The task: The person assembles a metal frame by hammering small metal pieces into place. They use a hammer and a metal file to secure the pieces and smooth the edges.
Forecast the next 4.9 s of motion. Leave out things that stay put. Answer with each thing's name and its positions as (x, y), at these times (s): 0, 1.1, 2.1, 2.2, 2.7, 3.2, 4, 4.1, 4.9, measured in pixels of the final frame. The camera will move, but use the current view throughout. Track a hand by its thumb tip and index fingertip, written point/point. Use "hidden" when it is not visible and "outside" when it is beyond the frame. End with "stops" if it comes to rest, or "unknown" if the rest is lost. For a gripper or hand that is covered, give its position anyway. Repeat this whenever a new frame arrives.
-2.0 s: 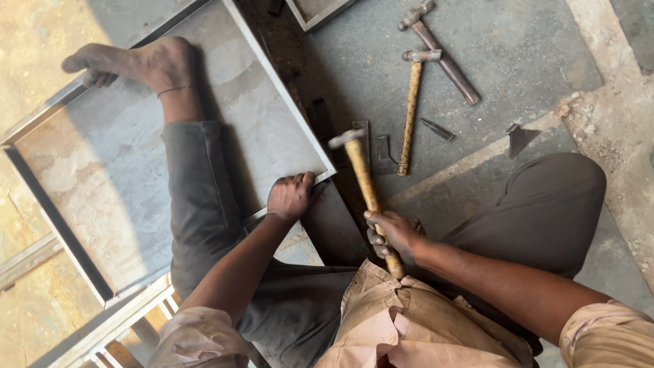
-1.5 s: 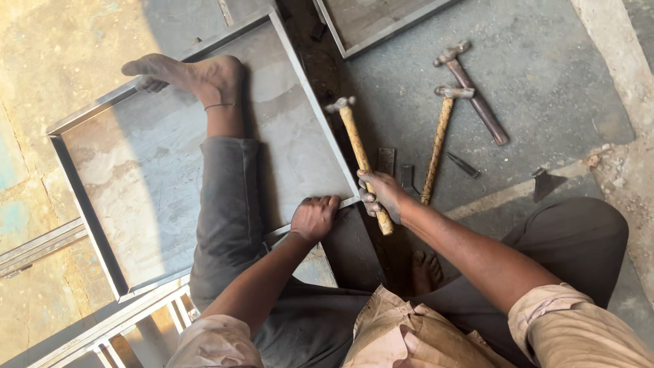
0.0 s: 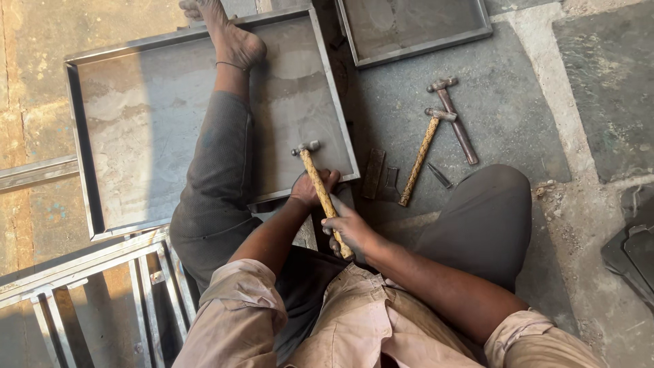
large rectangular metal tray: (209, 121) (214, 125) (211, 119) (216, 124) (189, 133) stops
small yellow-handled hammer: (323, 196) (420, 114) (431, 118) stops
large yellow-handled ball-peen hammer: (421, 156) (421, 156) (421, 156) (421, 156) (421, 156) (421, 156) (421, 156) (421, 156) (502, 99)
flat rectangular steel block: (373, 174) (373, 174) (342, 104) (340, 110) (365, 113) stops
wide-bladed steel chisel: hidden hidden hidden hidden hidden hidden (514, 178) (502, 174) (425, 148)
left hand: (329, 185)/(330, 174) (322, 203)/(325, 197) (334, 208)/(322, 208) (333, 207)/(322, 203) (323, 164)/(316, 169) (343, 159)/(341, 165) (440, 174)/(430, 161) (454, 175)/(447, 154) (415, 146)/(416, 141)
right hand: (325, 218)/(325, 188) (411, 132)/(420, 127) (346, 125)/(359, 107) (337, 122)/(347, 102) (405, 161)/(420, 161) (482, 141)/(490, 142) (507, 169)/(514, 166) (498, 159)/(497, 157) (561, 147)/(562, 154)

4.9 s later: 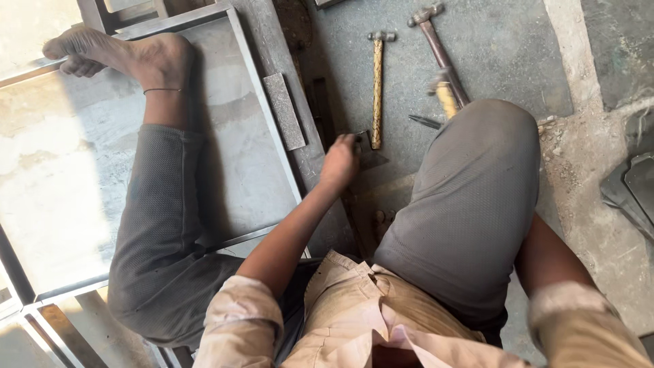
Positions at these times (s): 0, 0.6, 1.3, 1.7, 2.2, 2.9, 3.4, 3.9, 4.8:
large yellow-handled ball-peen hammer: (448, 100) (561, 131) (560, 145) (473, 187) (440, 156) outside outside outside outside
wide-bladed steel chisel: (368, 151) (367, 147) (366, 140) (245, 95) (283, 81) outside outside outside (246, 5)
left hand: (358, 147)/(359, 140) (345, 141)/(343, 133) (363, 130)/(352, 106) (253, 92)/(254, 84) (285, 80)/(280, 73) outside outside outside (268, 19)/(267, 20)
right hand: (510, 152)/(511, 158) (504, 156)/(512, 161) (520, 178)/(520, 188) (394, 240)/(395, 235) (343, 217)/(346, 215) (314, 89)/(268, 23) (68, 10)/outside outside (199, 45)/outside

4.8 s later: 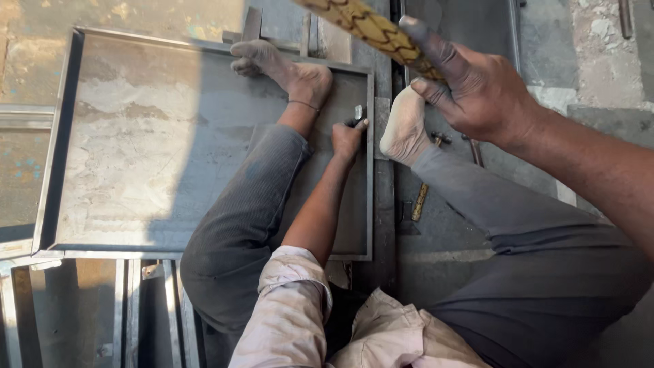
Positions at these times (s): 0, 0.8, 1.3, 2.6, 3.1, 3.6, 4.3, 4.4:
large yellow-handled ball-peen hammer: (373, 31) (372, 79) (379, 88) (389, 188) (408, 206) (407, 190) (371, 185) (358, 182)
wide-bladed steel chisel: (357, 117) (358, 150) (353, 169) (359, 214) (354, 197) (339, 183) (347, 203) (349, 207)
left hand: (370, 128)/(363, 129) (369, 151)/(361, 149) (364, 178)/(359, 178) (371, 214)/(366, 208) (369, 207)/(360, 201) (346, 174)/(348, 183) (337, 176)/(355, 193) (337, 177)/(352, 189)
right hand: (425, 105)/(422, 69) (440, 130)/(454, 113) (451, 161)/(462, 143) (452, 217)/(468, 199) (463, 243)/(478, 227) (462, 243)/(479, 223) (451, 231)/(462, 210) (446, 228)/(456, 205)

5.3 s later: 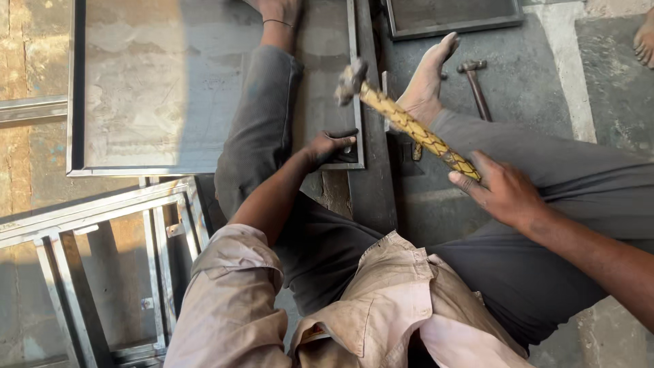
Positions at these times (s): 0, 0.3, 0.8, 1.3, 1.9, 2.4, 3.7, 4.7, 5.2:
large rectangular metal tray: (215, 77) (237, 93) (241, 98) (223, 90) (224, 89) (233, 96) stops
large yellow-handled ball-peen hammer: (414, 130) (439, 156) (366, 145) (326, 134) (313, 96) (312, 105) (444, 169) (443, 111) (443, 111)
wide-bladed steel chisel: (346, 150) (341, 128) hidden hidden hidden hidden hidden hidden hidden
long flat metal file: hidden hidden hidden hidden hidden hidden hidden (380, 137) (383, 119)
left hand: (349, 146)/(351, 146) (347, 135)/(342, 126) (352, 183)/(355, 183) (335, 178)/(317, 168) (323, 99)/(302, 97) (322, 131)/(312, 131) (417, 108)/(421, 117) (313, 142)/(305, 127) (313, 127)/(304, 114)
right hand: (455, 181)/(471, 173) (384, 206)/(390, 202) (349, 172)/(356, 171) (354, 137)/(363, 123) (345, 151)/(358, 125) (355, 147)/(354, 139) (428, 164)/(429, 164) (373, 150)/(372, 153) (377, 103)/(378, 107)

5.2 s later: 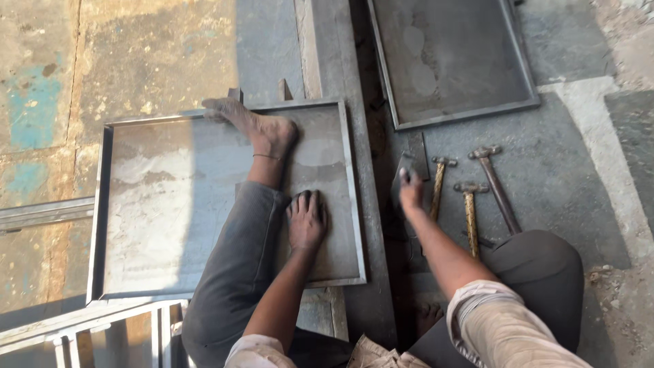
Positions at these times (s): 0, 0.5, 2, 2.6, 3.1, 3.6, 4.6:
long flat metal file: (406, 179) (364, 105) (385, 130) (377, 156) (396, 175) (398, 200) (415, 258)
left hand: (321, 207)/(312, 191) (324, 213)/(314, 194) (312, 219)/(303, 198) (316, 218)/(306, 198) (322, 223)/(313, 201) (315, 213)/(306, 192) (321, 211)/(311, 191)
right hand: (397, 162)/(400, 163) (343, 103)/(355, 99) (346, 137)/(365, 138) (351, 158)/(370, 157) (359, 191)/(381, 193) (356, 203)/(378, 208) (368, 265)/(394, 262)

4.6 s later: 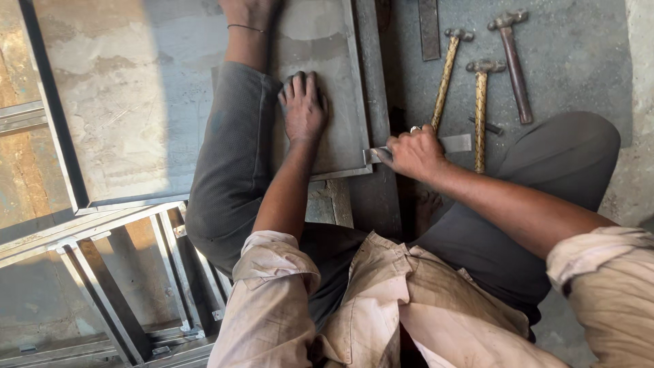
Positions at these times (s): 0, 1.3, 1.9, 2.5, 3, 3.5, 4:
large rectangular metal tray: (204, 82) (204, 82) (204, 82) (197, 118) (253, 171) (250, 149) (256, 122)
long flat metal file: (419, 149) (402, 85) (411, 108) (381, 94) stops
left hand: (319, 106)/(307, 82) (318, 113)/(305, 90) (317, 111)/(307, 96) (340, 115)/(334, 106) (241, 321)/(236, 313) (253, 243)/(246, 237) (272, 211)/(249, 202)
right hand: (372, 159)/(398, 154) (353, 82)/(382, 81) (397, 85)/(396, 109) (402, 143)/(413, 121) (378, 133)/(392, 113) (374, 150)/(375, 147) (387, 165)/(394, 150)

